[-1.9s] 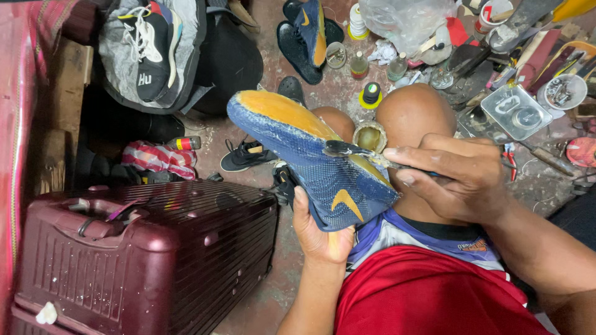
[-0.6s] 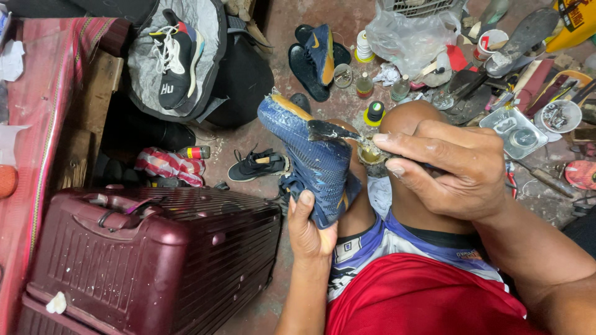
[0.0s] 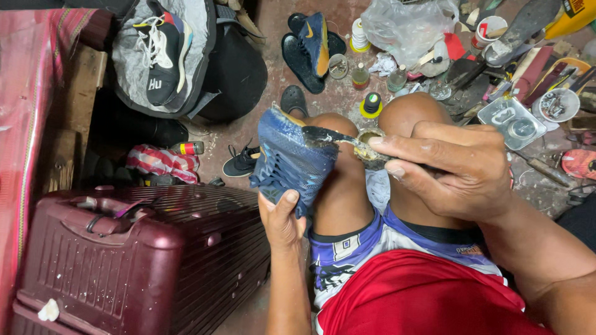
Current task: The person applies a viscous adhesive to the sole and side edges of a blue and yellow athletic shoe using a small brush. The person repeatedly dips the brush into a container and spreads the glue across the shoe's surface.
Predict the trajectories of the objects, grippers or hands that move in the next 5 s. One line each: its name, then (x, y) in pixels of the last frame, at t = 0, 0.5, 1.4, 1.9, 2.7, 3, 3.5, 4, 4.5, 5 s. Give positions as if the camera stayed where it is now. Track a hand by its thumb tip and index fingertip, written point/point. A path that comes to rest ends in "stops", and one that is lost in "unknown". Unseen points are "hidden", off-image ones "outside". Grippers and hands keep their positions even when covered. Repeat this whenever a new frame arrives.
blue and yellow athletic shoe: (292, 160) (278, 164) (287, 190) (262, 194) (260, 185) (251, 185) (226, 191) (226, 191) (237, 153) (201, 162)
small glue brush (toothbrush): (365, 144) (356, 151) (330, 163) (330, 193) (310, 198) (322, 181) (333, 122) (350, 148) (375, 123) (378, 107)
left hand: (293, 193)/(277, 157) (283, 196)/(254, 163) (275, 209)/(259, 172) (253, 193)/(259, 170) (258, 200)/(261, 178) (255, 204)/(258, 177) (231, 210)/(238, 178) (237, 207)/(254, 166) (298, 229)/(288, 160) (240, 198)/(236, 166)
right hand: (392, 162)/(381, 137) (386, 164)/(372, 141) (353, 176)/(335, 157) (353, 201)/(333, 181) (337, 204)/(314, 187) (343, 191)/(324, 172) (359, 140)/(337, 131) (330, 186)/(323, 148) (346, 155)/(333, 121) (381, 129)/(382, 130)

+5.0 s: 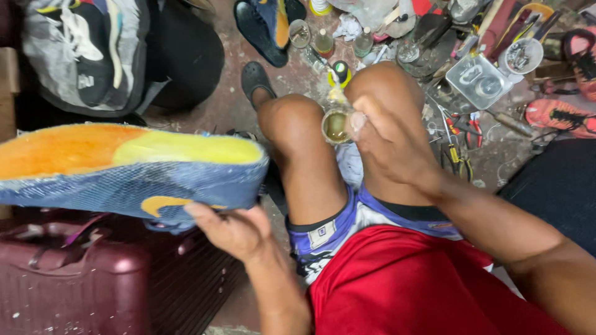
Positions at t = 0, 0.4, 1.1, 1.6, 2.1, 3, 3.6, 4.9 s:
blue and yellow athletic shoe: (140, 175) (162, 168) (221, 129) (242, 113) (265, 133) (278, 134) (273, 132) (263, 127)
small glue brush (toothbrush): (337, 93) (350, 126) (368, 127) (418, 132) (378, 64) (348, 82) (337, 97) (319, 120)
left hand: (192, 211)/(186, 172) (198, 200)/(188, 180) (224, 179)/(224, 154) (231, 168)/(239, 141) (248, 174)/(262, 163) (249, 168)/(265, 150) (240, 161)/(260, 146) (233, 157)/(250, 137)
right hand: (342, 119)/(344, 118) (368, 147)/(374, 130) (382, 130)/(380, 125) (437, 135)/(422, 120) (394, 75)/(389, 47) (368, 84)/(360, 63) (356, 96)/(348, 78) (332, 127)/(321, 108)

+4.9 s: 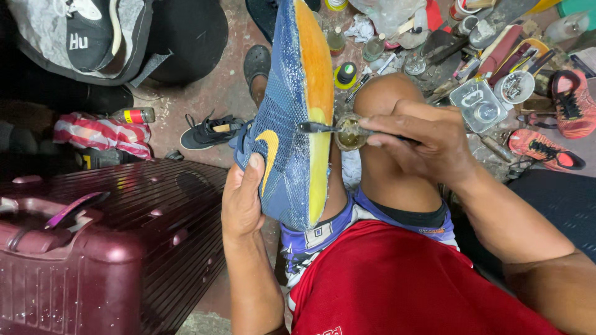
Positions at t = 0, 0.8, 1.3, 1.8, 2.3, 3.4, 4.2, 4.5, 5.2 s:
blue and yellow athletic shoe: (291, 126) (286, 118) (288, 116) (293, 116) (291, 114) (245, 113) (281, 103) (286, 107) (289, 112)
small glue brush (toothbrush): (359, 131) (377, 135) (354, 134) (353, 120) (348, 146) (375, 135) (375, 163) (358, 151) (361, 131)
left hand: (256, 154)/(273, 132) (255, 152)/(266, 125) (256, 150)/(270, 123) (260, 151)/(273, 124) (257, 148)/(267, 119) (238, 167)/(234, 136) (257, 147)/(262, 116) (260, 151)/(266, 122) (263, 155)/(276, 130)
right hand: (369, 140)/(366, 120) (393, 145)/(383, 131) (363, 145)/(359, 122) (367, 133)/(364, 113) (372, 154)/(358, 136) (388, 134)/(400, 130) (401, 168)/(387, 151) (380, 158)/(364, 139) (380, 139)/(375, 118)

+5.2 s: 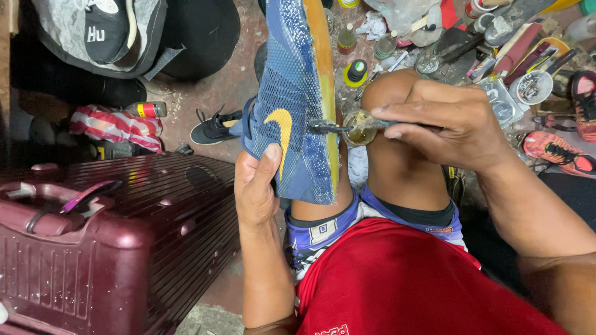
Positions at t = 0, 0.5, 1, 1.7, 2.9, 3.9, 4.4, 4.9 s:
blue and yellow athletic shoe: (296, 107) (299, 108) (296, 113) (292, 106) (279, 108) (214, 113) (226, 106) (266, 100)
small glue brush (toothbrush): (368, 125) (366, 139) (373, 154) (361, 107) (360, 143) (367, 130) (404, 152) (356, 131)
left hand: (271, 148)/(284, 125) (278, 149)/(287, 124) (270, 148)/(279, 123) (254, 145)/(272, 115) (257, 137)/(263, 110) (229, 174)/(211, 139) (238, 166)/(220, 129) (258, 158)/(244, 116)
right hand: (388, 133)/(382, 112) (386, 145)/(373, 126) (394, 154)/(376, 136) (381, 118)/(372, 103) (383, 149)/(368, 129) (375, 135)/(388, 128) (437, 153)/(418, 138) (376, 138)/(360, 122)

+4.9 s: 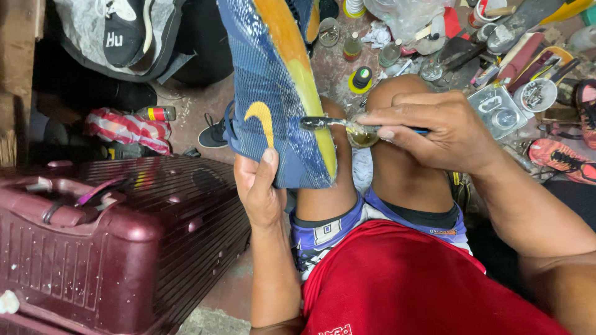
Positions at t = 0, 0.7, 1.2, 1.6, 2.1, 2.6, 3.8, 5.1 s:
blue and yellow athletic shoe: (277, 98) (260, 91) (262, 90) (251, 90) (251, 90) (259, 88) (273, 88) (218, 117)
small glue brush (toothbrush): (363, 127) (375, 148) (360, 130) (363, 137) (357, 135) (347, 117) (345, 154) (383, 132)
left hand: (269, 152)/(256, 114) (254, 116)/(246, 93) (264, 122)/(255, 98) (252, 119)/(243, 95) (253, 118)/(245, 96) (275, 128)/(260, 107) (242, 135)/(253, 104) (230, 143)/(209, 116)
right hand: (382, 133)/(367, 118) (396, 164)/(386, 141) (376, 146)/(365, 123) (386, 152)/(377, 131) (379, 156)/(368, 133) (361, 135)/(355, 109) (368, 160)/(355, 138) (393, 135)/(400, 125)

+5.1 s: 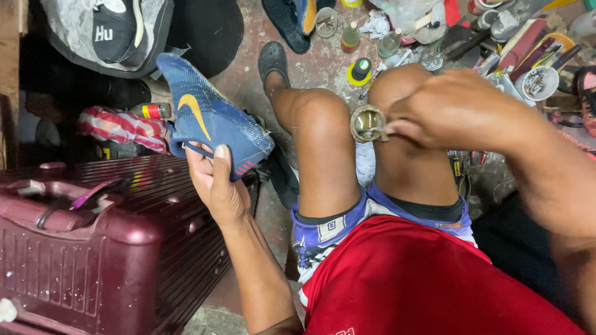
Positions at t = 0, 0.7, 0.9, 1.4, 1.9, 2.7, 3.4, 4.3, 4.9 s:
blue and yellow athletic shoe: (212, 119) (275, 86) (283, 85) (278, 71) (262, 72) (278, 93) (301, 78) (205, 108) (203, 114)
small glue brush (toothbrush): (384, 131) (388, 128) (386, 126) (380, 109) (366, 111) (369, 126) (365, 105) (402, 123) (404, 133)
left hand: (226, 147)/(203, 118) (277, 114)/(254, 73) (287, 113)/(260, 71) (321, 131)/(269, 78) (321, 138)/(268, 94) (288, 119)/(256, 80) (264, 143)/(266, 88) (213, 137)/(195, 118) (229, 136)/(150, 110)
right hand: (394, 134)/(401, 123) (406, 150)/(400, 129) (402, 149)/(397, 127) (399, 133)/(394, 107) (385, 132)/(380, 105) (384, 148)/(380, 122) (387, 127)/(379, 101) (416, 138)/(426, 131) (418, 134)/(412, 128)

